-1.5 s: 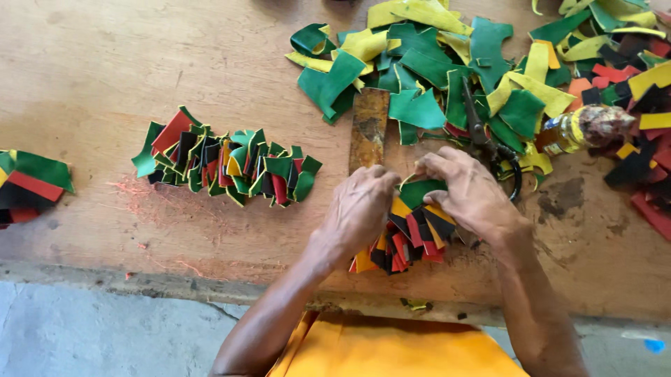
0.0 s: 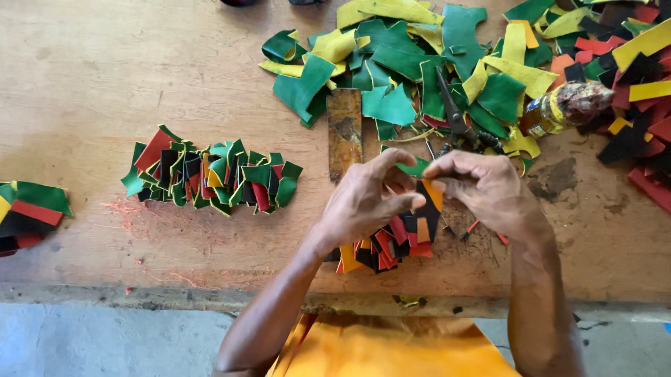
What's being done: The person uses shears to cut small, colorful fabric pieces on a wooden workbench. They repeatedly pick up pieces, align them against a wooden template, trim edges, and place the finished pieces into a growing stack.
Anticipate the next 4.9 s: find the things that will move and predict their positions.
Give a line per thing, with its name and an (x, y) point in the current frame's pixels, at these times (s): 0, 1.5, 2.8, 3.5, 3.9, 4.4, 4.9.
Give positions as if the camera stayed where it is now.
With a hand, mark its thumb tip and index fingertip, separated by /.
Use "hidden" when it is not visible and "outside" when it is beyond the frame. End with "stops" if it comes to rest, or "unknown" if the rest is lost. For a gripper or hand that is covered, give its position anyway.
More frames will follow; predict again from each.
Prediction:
brown wooden template: (345, 133) (352, 140) (394, 133) (392, 132) (398, 127) (297, 80) (277, 79)
black and yellow patch piece: (428, 196) (342, 127) (379, 134) (380, 132) (388, 124) (288, 83) (269, 82)
long tapered green strip: (409, 164) (411, 135) hidden hidden hidden (405, 164) (405, 164)
left hand: (415, 201)/(410, 170) (353, 136)/(330, 117) (373, 133)/(376, 123) (378, 130)/(381, 119) (383, 132)/(384, 121) (292, 89)/(288, 83) (273, 87)/(270, 87)
right hand: (433, 186)/(426, 176) (418, 134)/(423, 125) (410, 131)/(406, 125) (408, 129)/(406, 126) (395, 138)/(404, 125) (347, 95)/(353, 86) (346, 54)/(355, 36)

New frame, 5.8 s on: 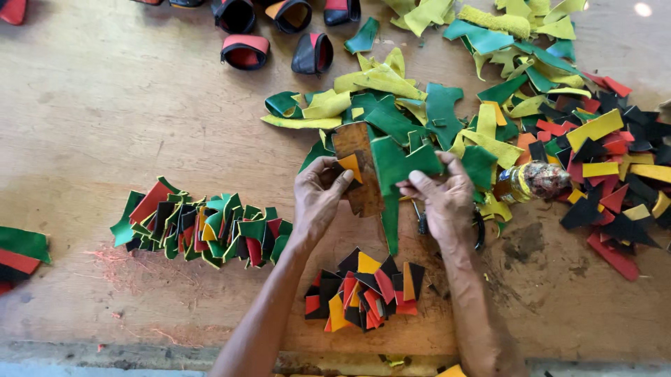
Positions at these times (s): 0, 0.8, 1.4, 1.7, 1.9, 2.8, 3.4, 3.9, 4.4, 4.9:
brown wooden template: (359, 170) (356, 174) (358, 179) (363, 185) (365, 187) (352, 187) (352, 185) (351, 181) (351, 157) (382, 158)
black metal shears: (472, 225) (472, 225) (472, 225) (472, 225) (472, 225) (472, 225) (473, 233) (466, 236) (458, 302) (446, 314)
black and yellow patch piece: (347, 170) (343, 169) (346, 172) (352, 178) (354, 181) (343, 180) (343, 178) (341, 174) (339, 151) (366, 150)
notched green fabric piece: (398, 164) (381, 177) (382, 181) (386, 189) (387, 191) (375, 192) (380, 192) (381, 186) (383, 164) (412, 169)
left hand: (349, 172)/(346, 165) (356, 175)/(351, 163) (361, 180)/(354, 165) (365, 188)/(362, 170) (364, 187)/(366, 175) (350, 190)/(346, 176) (354, 187)/(351, 169) (355, 182)/(351, 166) (356, 158)/(350, 143) (386, 160)/(380, 139)
right hand: (415, 174)/(425, 159) (393, 184)/(403, 180) (404, 179)/(406, 173) (387, 187)/(409, 177) (386, 189)/(408, 181) (454, 220)/(464, 208) (451, 243)/(461, 228) (451, 243)/(463, 231) (435, 283)/(450, 281) (417, 276)/(427, 254)

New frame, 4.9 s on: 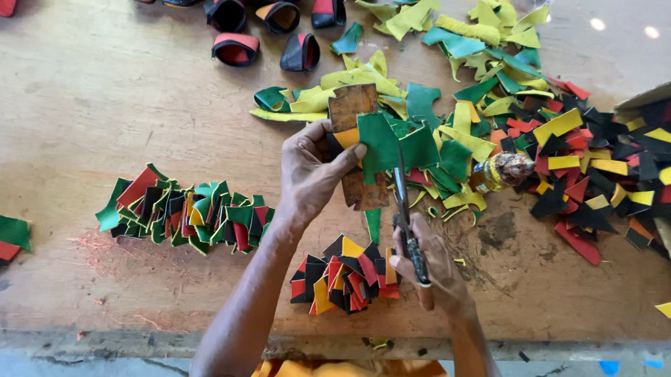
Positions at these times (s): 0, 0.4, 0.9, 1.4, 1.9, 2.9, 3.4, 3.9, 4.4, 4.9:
brown wooden template: (359, 147) (362, 150) (362, 151) (361, 151) (346, 148) (346, 207) (335, 124) (364, 157) (364, 162) (365, 163)
black metal shears: (405, 218) (409, 214) (410, 212) (408, 211) (421, 212) (415, 211) (407, 227) (407, 216) (410, 217) (414, 217)
black and yellow patch piece: (344, 139) (347, 142) (348, 144) (346, 145) (331, 143) (346, 192) (321, 122) (348, 151) (349, 155) (350, 156)
notched green fabric piece: (384, 147) (387, 148) (386, 149) (384, 150) (373, 144) (359, 227) (361, 116) (385, 149) (385, 155) (386, 157)
left hand: (362, 147)/(356, 130) (367, 150)/(361, 134) (366, 151)/(359, 136) (365, 150)/(358, 136) (350, 149)/(344, 130) (347, 212)/(352, 197) (341, 124)/(334, 88) (369, 156)/(363, 117) (371, 160)/(367, 121) (371, 161)/(367, 123)
right hand: (392, 258)/(401, 239) (389, 248)/(399, 233) (389, 247)/(399, 234) (386, 245)/(400, 235) (402, 250)/(409, 235) (419, 239)/(424, 232) (408, 267)/(409, 250) (399, 252)/(406, 239) stops

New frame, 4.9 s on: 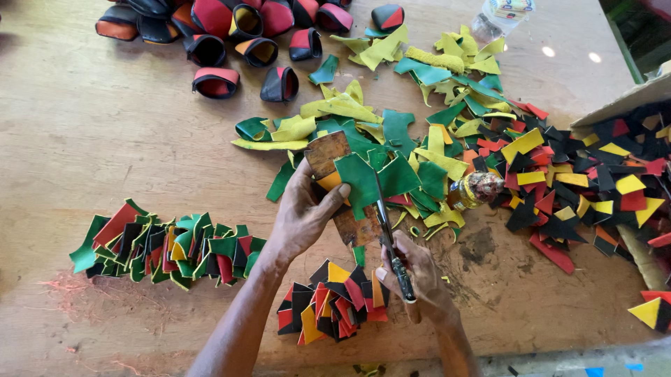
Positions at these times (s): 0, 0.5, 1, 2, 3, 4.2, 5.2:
brown wooden template: (342, 188) (342, 188) (343, 190) (343, 195) (305, 224) (328, 242) (328, 242)
black and yellow patch piece: (327, 182) (328, 182) (328, 183) (329, 189) (297, 214) (255, 256) hidden
notched green fabric piece: (362, 182) (362, 182) (362, 181) (362, 187) (316, 221) (256, 266) (268, 268)
left hand: (348, 187)/(342, 151) (348, 188)/(342, 154) (348, 188)/(344, 154) (349, 193)/(344, 160) (307, 221)/(298, 200) (246, 250)/(242, 252) (232, 287)/(234, 268)
right hand: (376, 271)/(385, 259) (375, 270)/(385, 259) (374, 266)/(386, 260) (376, 265)/(385, 259) (389, 259)/(406, 248) (308, 262)/(287, 263) (278, 273)/(262, 256)

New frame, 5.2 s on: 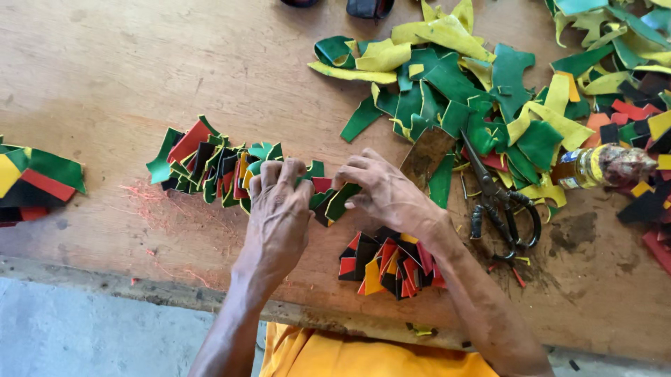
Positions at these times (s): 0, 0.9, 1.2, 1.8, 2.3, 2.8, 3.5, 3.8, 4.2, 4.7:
black metal shears: (491, 194) (491, 194) (491, 194) (491, 194) (502, 194) (508, 200) (489, 191) (485, 188) (478, 187) (488, 177)
notched green fabric piece: (342, 199) (334, 180) (331, 182) (326, 188) stops
small green fabric offcut: (458, 119) (458, 119) (457, 120) (453, 122) (442, 137) (450, 107) (484, 97) (483, 99) (479, 99) (491, 112)
left hand: (304, 212)/(308, 193) (329, 193)/(325, 184) (376, 174)/(377, 163) (449, 150)/(427, 124) (441, 149)/(438, 135) (438, 117)/(444, 94) (483, 118)/(479, 80) (483, 118)/(479, 80) (481, 118)/(475, 80) (488, 133)/(490, 98)
right hand: (351, 207)/(338, 186) (337, 197)/(323, 160) (419, 137)/(408, 119) (470, 128)/(478, 123) (487, 216)/(516, 196) (473, 220)/(487, 219) (451, 216)/(459, 204) (448, 211)/(456, 208) (447, 205)/(451, 205) (453, 194)/(459, 194)

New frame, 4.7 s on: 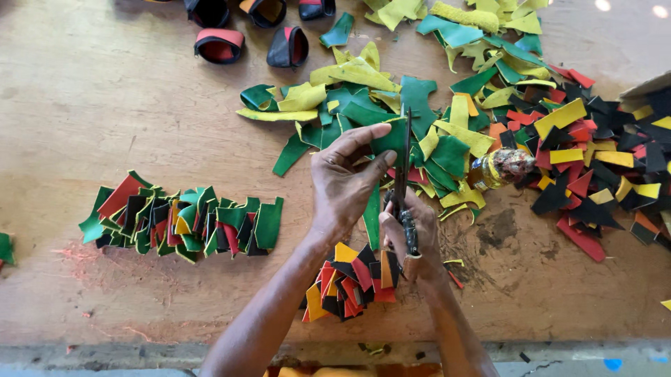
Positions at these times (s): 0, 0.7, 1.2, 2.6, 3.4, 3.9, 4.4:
brown wooden template: (346, 210) (346, 210) (346, 210) (350, 178) (358, 184) stops
black metal shears: (402, 194) (442, 191) (434, 187) stops
small green fabric offcut: (390, 139) (374, 167) (385, 195) hidden hidden hidden hidden
black and orange patch piece: (389, 268) (389, 268) (389, 268) (353, 175) (350, 183) stops
left hand: (392, 157)/(387, 128) (371, 173)/(370, 147) (365, 199)/(362, 178) (338, 183)/(344, 169) stops
right hand: (380, 213)/(386, 211) (431, 202)/(452, 202) (384, 199)/(388, 182) (369, 185)/(371, 182) (362, 184)/(368, 176) stops

